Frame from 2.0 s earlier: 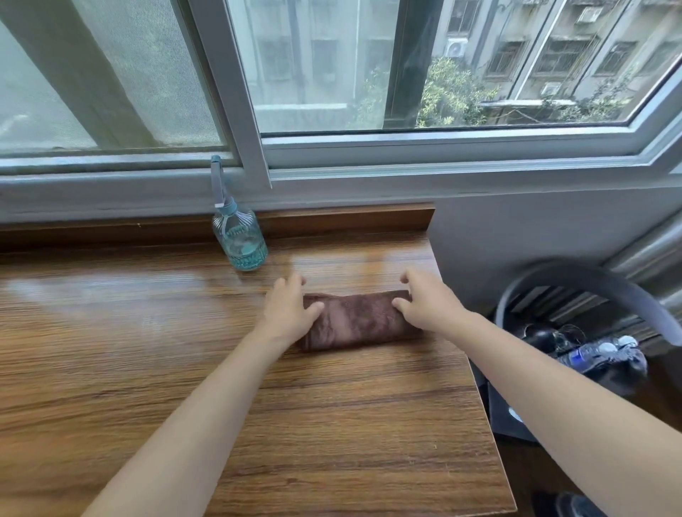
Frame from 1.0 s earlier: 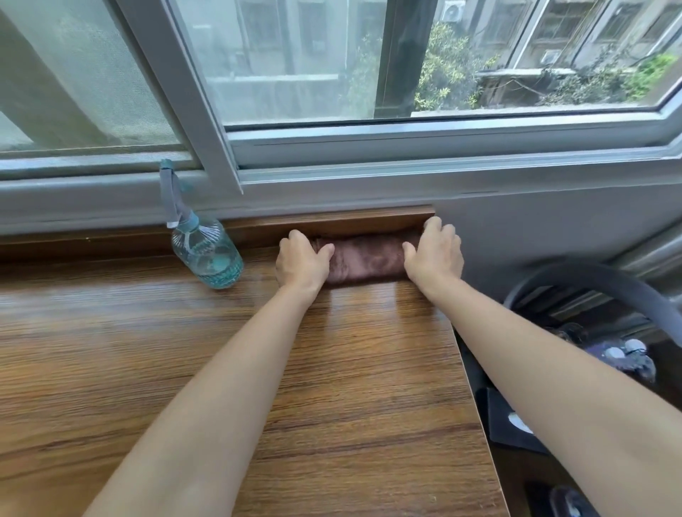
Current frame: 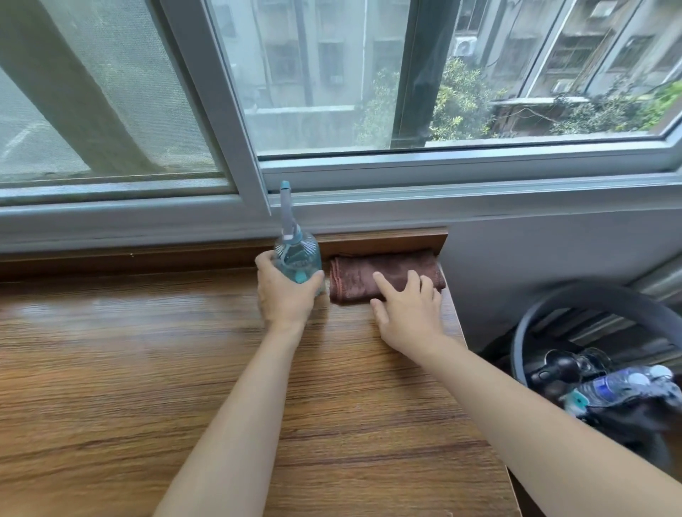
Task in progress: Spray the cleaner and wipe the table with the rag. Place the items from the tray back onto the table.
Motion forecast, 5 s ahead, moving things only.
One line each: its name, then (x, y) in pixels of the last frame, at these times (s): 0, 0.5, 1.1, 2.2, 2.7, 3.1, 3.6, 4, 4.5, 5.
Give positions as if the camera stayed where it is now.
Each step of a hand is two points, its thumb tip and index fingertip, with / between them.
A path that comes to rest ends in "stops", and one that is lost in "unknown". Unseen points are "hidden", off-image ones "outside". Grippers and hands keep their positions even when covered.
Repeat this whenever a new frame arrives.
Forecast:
teal spray bottle: (296, 254) (310, 259) stops
black tissue box: (545, 451) (545, 451) (545, 451) (545, 451) (543, 454) (547, 453) (583, 443) (627, 419) (564, 393) (205, 511)
gray drawstring bag: (639, 414) (639, 414) (639, 414) (639, 414) (639, 414) (651, 411) outside outside outside (491, 474)
left hand: (322, 271)/(279, 254) (365, 295)/(328, 281) (525, 443)/(524, 417) (590, 472)/(578, 454) (570, 481)/(559, 461) (562, 472)/(562, 466) (613, 477)/(607, 456) outside/(670, 434) (628, 464)/(614, 423) outside
right hand: (376, 299)/(379, 274) (411, 320)/(412, 295) (564, 451)/(572, 427) outside (667, 399)/(656, 374) (666, 403)/(658, 388) outside outside outside (492, 350)/(491, 342)

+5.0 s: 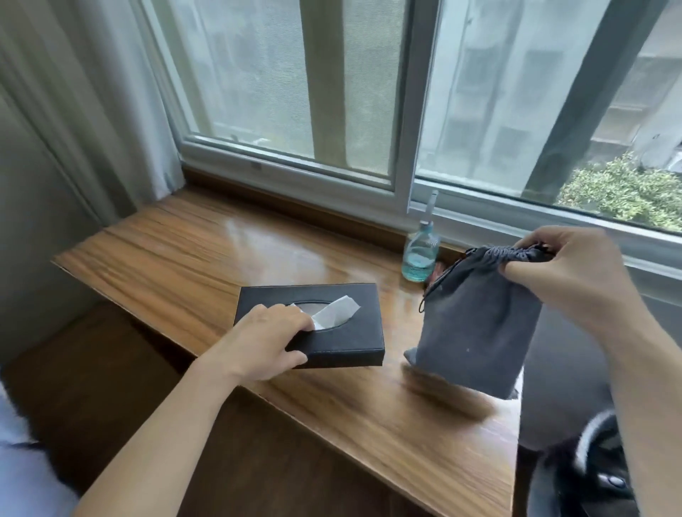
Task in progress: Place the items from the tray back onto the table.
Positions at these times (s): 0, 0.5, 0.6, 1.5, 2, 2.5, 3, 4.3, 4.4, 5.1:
black tissue box: (311, 322) (209, 295) (204, 286) (194, 237) (186, 237) (186, 237) (186, 237) hidden hidden hidden
gray drawstring bag: (477, 323) (330, 273) (313, 264) (165, 227) (191, 244) (202, 235) (202, 235) hidden hidden hidden
left hand: (310, 351)/(316, 328) (204, 318)/(212, 300) (200, 308)/(207, 290) (191, 254)/(204, 243) (204, 237)/(209, 196) (207, 232)/(217, 205) (288, 291)/(303, 275) outside outside outside
right hand: (507, 270)/(507, 262) (340, 232)/(336, 227) (324, 228)/(319, 223) (191, 197)/(192, 196) (209, 232)/(240, 197) (214, 254)/(246, 233) (308, 306)/(337, 298) outside outside outside

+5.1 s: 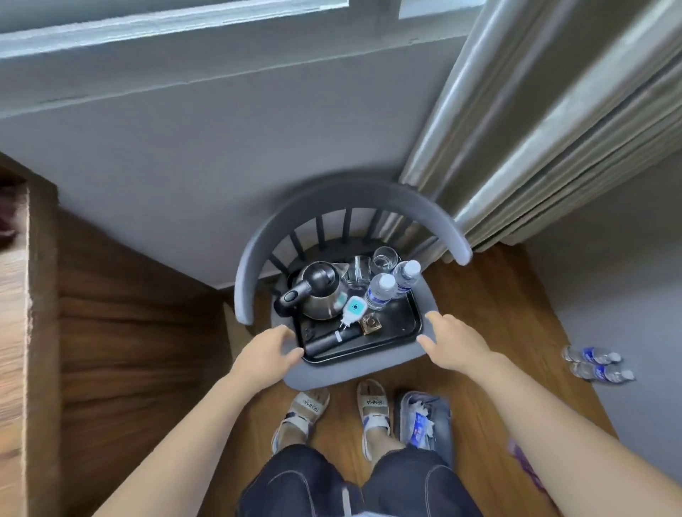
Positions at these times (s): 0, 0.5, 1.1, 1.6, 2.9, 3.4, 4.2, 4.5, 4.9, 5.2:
black serving tray: (357, 318) (357, 312) (356, 317) (354, 320) (386, 357) (323, 366) outside hidden hidden hidden
steel electric kettle: (321, 289) (321, 289) (321, 289) (323, 291) (319, 290) (35, 257) hidden hidden hidden hidden
blue-label water bottle: (380, 291) (380, 291) (380, 291) (385, 296) (448, 284) (386, 180) hidden hidden hidden hidden
blue-label water bottle: (405, 277) (405, 277) (405, 277) (409, 284) (524, 269) (562, 107) hidden hidden hidden hidden
white and teal plug-in mosquito repeller: (354, 309) (354, 309) (354, 309) (353, 314) (381, 332) (279, 315) hidden hidden hidden hidden
small amber perfume bottle: (370, 323) (370, 323) (370, 323) (368, 328) (412, 364) (358, 371) hidden hidden hidden hidden
black remote control: (332, 340) (332, 340) (332, 340) (330, 342) (329, 386) (219, 429) outside hidden hidden hidden
clear drinking glass: (384, 261) (384, 261) (384, 261) (384, 266) (442, 220) hidden hidden hidden hidden hidden
clear drinking glass: (359, 271) (359, 271) (359, 271) (359, 276) (392, 254) (282, 171) hidden hidden hidden hidden
left hand: (302, 349)/(293, 334) (316, 325)/(292, 311) (314, 328)/(302, 311) (311, 321)/(299, 310) (303, 343)/(277, 303) (127, 366)/(78, 298) unknown
right hand: (421, 336)/(429, 322) (398, 313)/(409, 282) (387, 307)/(386, 279) (389, 309)/(390, 291) (457, 327)/(454, 273) (427, 287)/(422, 204) unknown

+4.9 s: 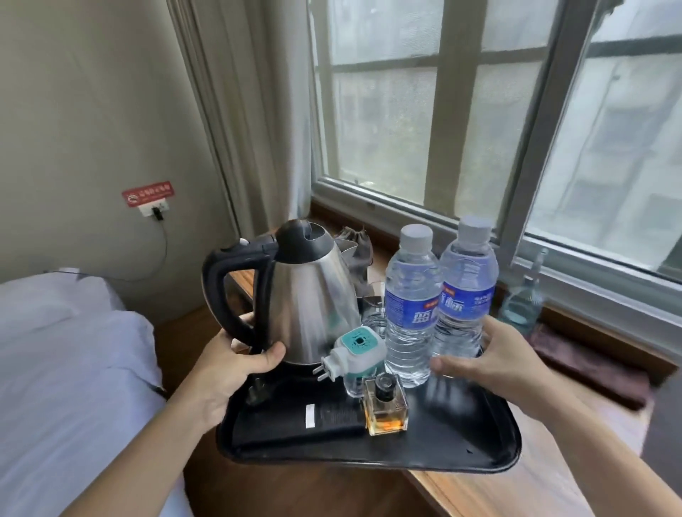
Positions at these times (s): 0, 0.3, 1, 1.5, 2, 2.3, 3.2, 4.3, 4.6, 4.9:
black serving tray: (368, 405) (304, 336) (208, 239) (206, 227) (224, 227) (240, 230) (287, 245) (298, 238) (296, 236) (296, 231)
steel electric kettle: (305, 296) (248, 257) (184, 190) (198, 184) (225, 193) (246, 200) (294, 212) (301, 204) stops
blue-label water bottle: (411, 307) (328, 249) (227, 183) (232, 186) (248, 204) (263, 216) (313, 232) (324, 225) (321, 223) (314, 215)
blue-label water bottle: (466, 293) (363, 232) (245, 170) (250, 179) (265, 203) (277, 217) (329, 234) (340, 227) (337, 226) (327, 218)
white and teal plug-in mosquito repeller: (355, 352) (289, 293) (204, 210) (209, 204) (228, 212) (243, 219) (291, 233) (301, 226) (300, 224) (298, 220)
small amber perfume bottle: (385, 405) (313, 328) (216, 231) (215, 223) (229, 229) (241, 234) (289, 250) (301, 244) (299, 244) (296, 238)
black remote control: (302, 417) (248, 349) (176, 243) (183, 223) (206, 220) (220, 220) (265, 230) (276, 224) (276, 223) (272, 218)
clear drinking glass: hidden hidden hidden hidden (262, 191) (277, 202) (323, 216) hidden hidden hidden
clear drinking glass: (373, 311) (307, 267) (228, 199) (253, 211) (270, 220) (279, 224) (328, 240) (337, 234) stops
left hand: (287, 352)/(280, 324) (236, 300)/(231, 283) (166, 201)/(172, 210) (178, 197)/(188, 208) (209, 205)/(217, 208) (230, 210)/(237, 207) (279, 226)/(285, 218) (289, 215)/(296, 212) (284, 217)/(280, 212) (280, 219)/(280, 211)
right hand: (428, 372)/(436, 325) (344, 295)/(354, 262) (240, 212)/(257, 199) (235, 208)/(256, 195) (246, 220)/(264, 209) (256, 228)/(273, 224) (299, 239)/(317, 239) (310, 232)/(330, 233) (311, 238)/(333, 230) (307, 237)/(328, 229)

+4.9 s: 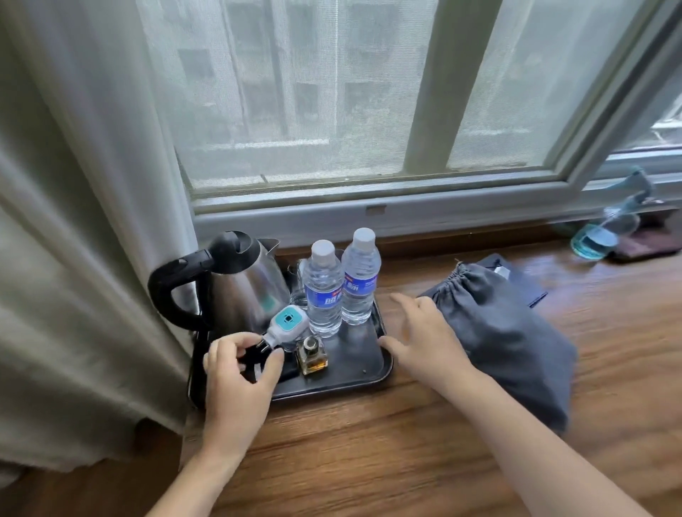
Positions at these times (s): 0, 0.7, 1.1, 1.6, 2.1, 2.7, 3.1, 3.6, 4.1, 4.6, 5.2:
black tissue box: (506, 280) (522, 283) (557, 262) (553, 253) stops
gray drawstring bag: (504, 339) (494, 341) (524, 300) (524, 292) (528, 280) stops
blue-label water bottle: (323, 290) (323, 290) (323, 290) (323, 290) (323, 290) (336, 287) (452, 294) (480, 301) (474, 304) stops
blue-label water bottle: (360, 277) (360, 277) (360, 277) (360, 277) (360, 277) (418, 282) (525, 324) stops
white and teal plug-in mosquito repeller: (287, 325) (287, 325) (287, 325) (287, 325) (287, 325) (287, 325) (287, 325) (287, 325) (287, 325) (294, 321) (300, 318)
small amber perfume bottle: (311, 355) (311, 355) (311, 355) (311, 355) (311, 355) (311, 355) (311, 355) (311, 355) (311, 355) (317, 354) (354, 408)
left hand: (279, 356)/(261, 342) (468, 282)/(452, 295) (505, 260)/(492, 260) (492, 281)/(455, 278) (339, 291)/(299, 266) (357, 301)/(329, 268) (473, 310)/(446, 275) (493, 324)/(475, 288) (344, 345)/(322, 323) (308, 331)/(278, 314) (305, 341)/(283, 324)
right hand: (380, 340)/(392, 296) (510, 393)/(538, 308) (530, 336)/(559, 275) (523, 328)/(560, 266) (374, 308)/(376, 261) (401, 305)/(417, 279) (502, 339)/(526, 322) (509, 349)/(530, 367) (386, 380)/(397, 367) (315, 366)/(314, 337) (346, 427)/(350, 389)

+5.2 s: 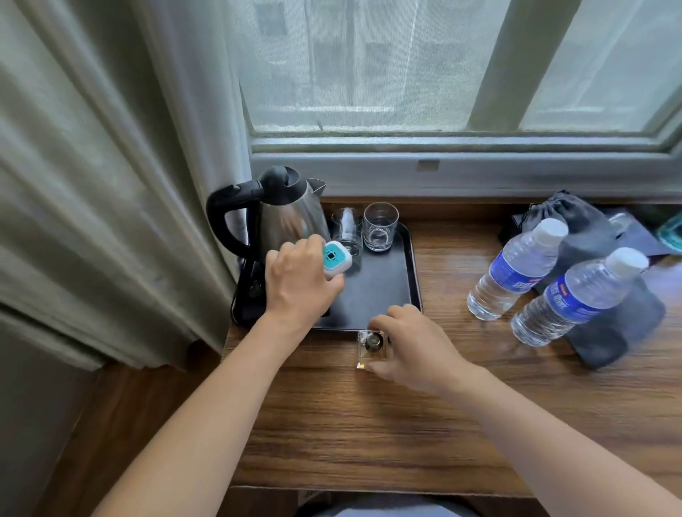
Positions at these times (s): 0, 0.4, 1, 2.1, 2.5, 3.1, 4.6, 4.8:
steel electric kettle: (289, 213) (289, 213) (289, 213) (289, 213) (289, 213) (288, 225) stops
white and teal plug-in mosquito repeller: (334, 258) (309, 354) (318, 370) stops
small amber perfume bottle: (373, 348) (366, 356) (354, 370) stops
black remote control: (253, 310) (253, 310) (253, 310) (294, 309) (296, 308) (288, 307) stops
left hand: (336, 280)/(317, 260) (322, 376)/(310, 336) (329, 395)/(317, 352) (289, 325)/(276, 306) (299, 314)/(282, 294) (227, 219)/(219, 216) (221, 223)/(212, 228) (224, 245)/(214, 249)
right hand: (364, 363)/(372, 331) (358, 371)/(362, 339) (346, 394)/(349, 353) (355, 394)/(347, 333) (358, 388)/(352, 347) (290, 248)/(319, 222) (375, 240)/(412, 217) (364, 238)/(388, 223)

